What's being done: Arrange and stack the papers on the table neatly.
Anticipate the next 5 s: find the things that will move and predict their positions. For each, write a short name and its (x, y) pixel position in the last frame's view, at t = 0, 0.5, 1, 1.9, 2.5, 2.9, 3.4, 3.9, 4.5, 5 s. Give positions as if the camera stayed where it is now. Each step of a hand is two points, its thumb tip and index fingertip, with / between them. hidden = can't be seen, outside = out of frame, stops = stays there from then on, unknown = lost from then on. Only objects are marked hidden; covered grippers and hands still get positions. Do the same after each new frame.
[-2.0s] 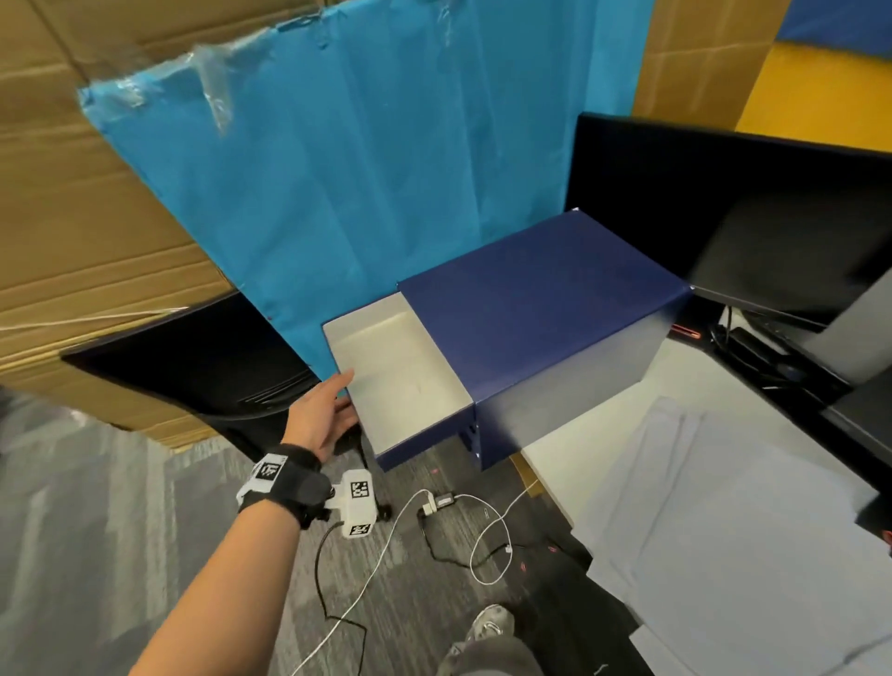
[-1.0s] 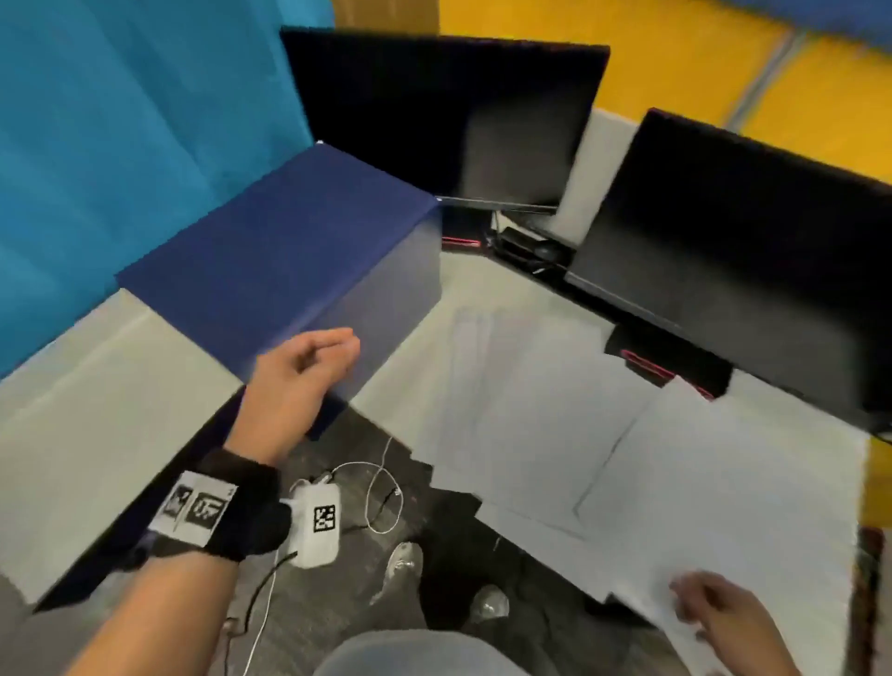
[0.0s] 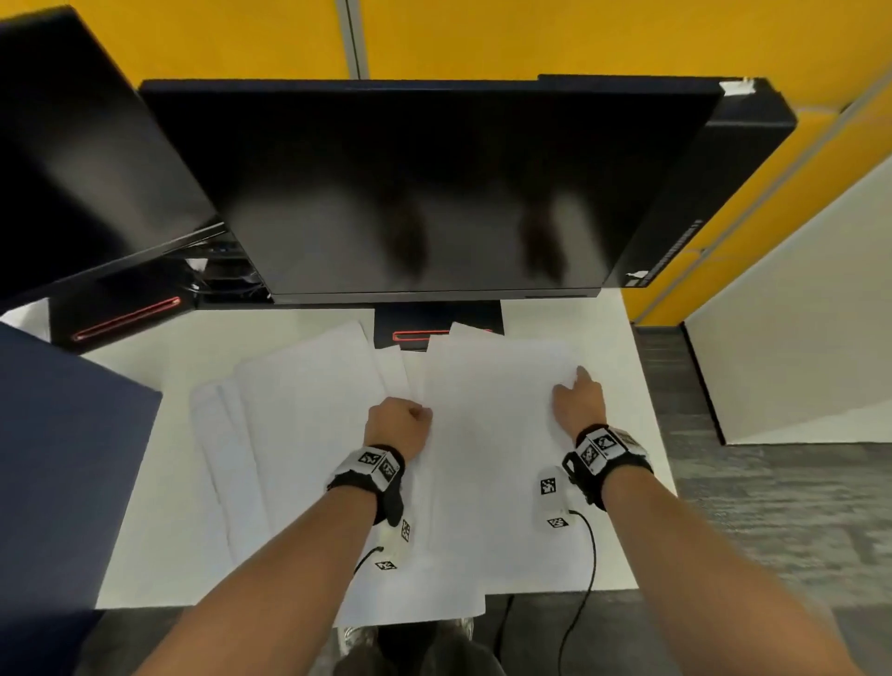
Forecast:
stack of white paper sheets: (415, 467) (393, 471) (390, 470) (383, 460) (393, 472) (380, 485) (372, 493) (372, 488) (366, 486) (362, 489)
left hand: (427, 407)/(425, 419) (388, 467)/(372, 458) (306, 432)/(274, 435) (348, 431)/(334, 421) (390, 409)/(374, 401) (371, 478)/(367, 480) (282, 461)/(218, 473) (306, 444)/(280, 448) (284, 458)/(265, 457) (343, 463)/(331, 459)
right hand: (565, 390)/(583, 376) (570, 470)/(600, 461) (538, 442)/(566, 430) (436, 422)/(451, 411) (504, 412)/(508, 404) (509, 491)/(537, 479) (513, 460)/(548, 459) (495, 443)/(517, 427) (480, 466)/(495, 456) (408, 439)/(434, 420)

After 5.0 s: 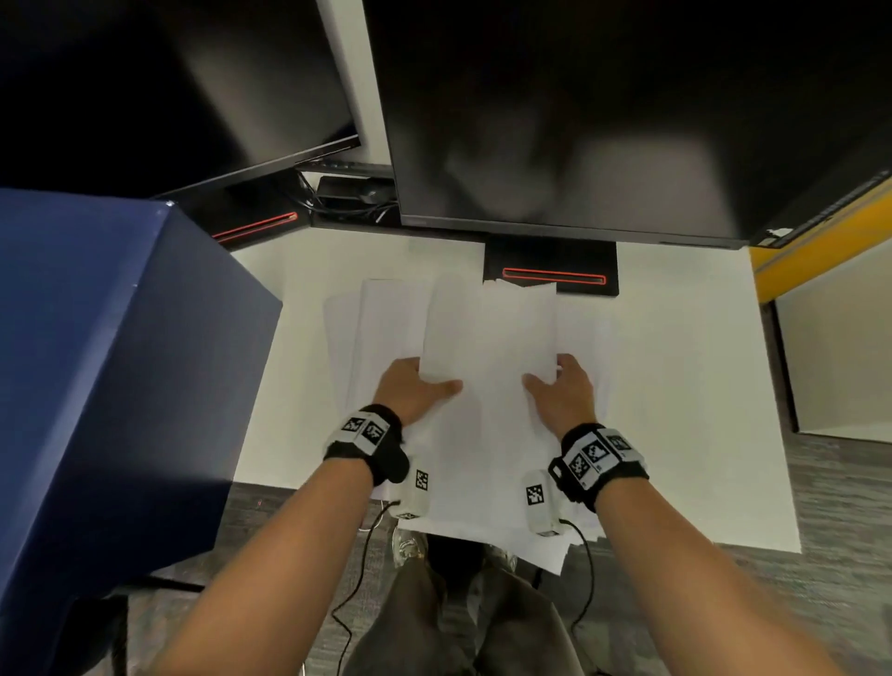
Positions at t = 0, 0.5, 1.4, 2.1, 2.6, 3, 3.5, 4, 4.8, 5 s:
stack of white paper sheets: (481, 411) (480, 409) (473, 427) (474, 419) (465, 418) (466, 440) (468, 438) (466, 422) (528, 303) (545, 291)
left hand: (463, 385)/(446, 381) (463, 360)/(448, 368) (387, 384)/(339, 371) (396, 355)/(405, 351) (408, 361)/(408, 370) (400, 436)/(404, 462) (388, 471)/(397, 490) (389, 364)/(377, 380) (438, 330)/(429, 300) (457, 329)/(441, 285)
right hand: (525, 371)/(546, 358) (553, 362)/(584, 352) (578, 412)/(609, 408) (541, 359)/(557, 349) (515, 389)/(539, 373) (539, 455)/(539, 468) (554, 512)/(564, 527) (543, 389)/(561, 390) (601, 342)/(611, 326) (612, 340)/(632, 311)

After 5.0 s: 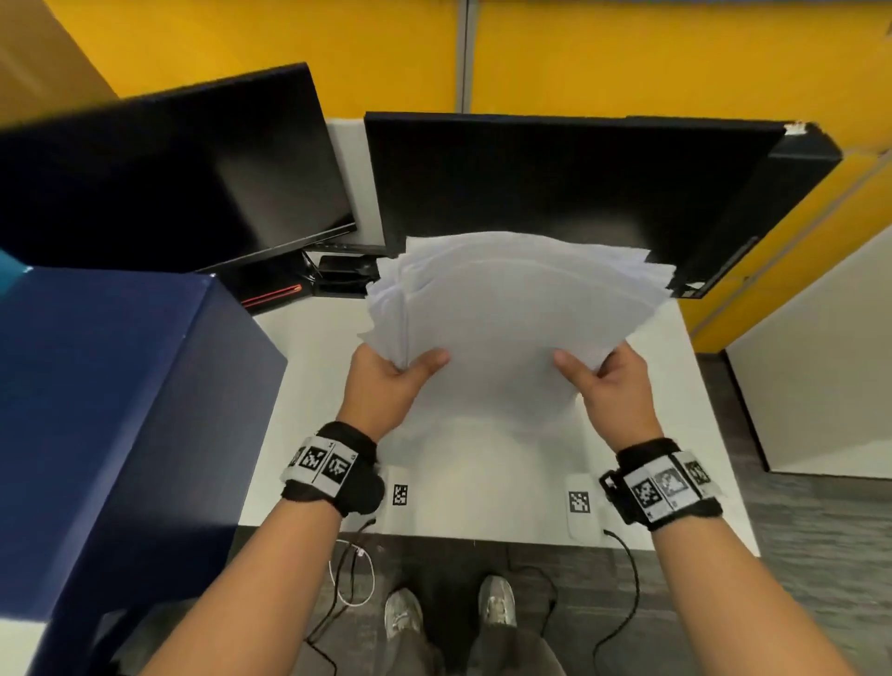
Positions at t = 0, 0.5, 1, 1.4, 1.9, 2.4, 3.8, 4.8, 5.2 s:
stack of white paper sheets: (505, 323) (502, 344) (494, 356) (489, 347) (489, 345) (494, 368) (500, 356) (473, 345) (490, 339)
left hand: (441, 354)/(428, 322) (440, 349)/(429, 322) (448, 342)/(422, 317) (423, 285)/(416, 279) (453, 366)/(427, 316) (456, 364)/(438, 335) (453, 318)/(429, 290) (378, 331)/(366, 312) (400, 343)/(394, 339)
right hand: (557, 358)/(569, 335) (553, 360)/(562, 341) (540, 361)/(560, 331) (560, 289)/(569, 294) (526, 359)/(549, 322) (530, 371)/(549, 337) (578, 297)/(585, 291) (571, 347)/(571, 318) (576, 353)/(586, 337)

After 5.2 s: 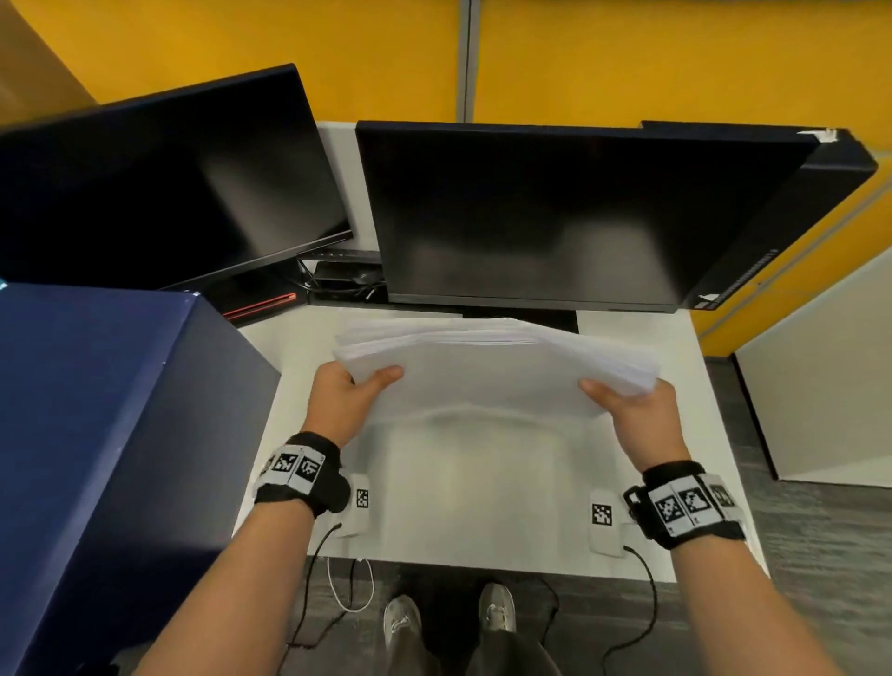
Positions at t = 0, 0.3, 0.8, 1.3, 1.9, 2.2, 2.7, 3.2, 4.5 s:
stack of white paper sheets: (491, 365) (491, 399) (491, 398) (491, 396) (488, 391) (488, 395) (491, 352) (495, 393) (476, 384)
left hand: (395, 369)/(389, 363) (420, 414)/(405, 399) (405, 392)/(395, 384) (394, 369)/(387, 365) (389, 364)/(388, 365) (390, 362)/(388, 366) (408, 362)/(394, 352) (406, 400)/(397, 385) (423, 335)/(408, 327)
right hand: (583, 383)/(595, 367) (566, 417)/(581, 391) (575, 413)/(580, 401) (586, 375)/(592, 390) (589, 386)/(586, 366) (584, 388)/(588, 372) (580, 376)/(585, 361) (579, 406)/(591, 392) (544, 411)/(556, 391)

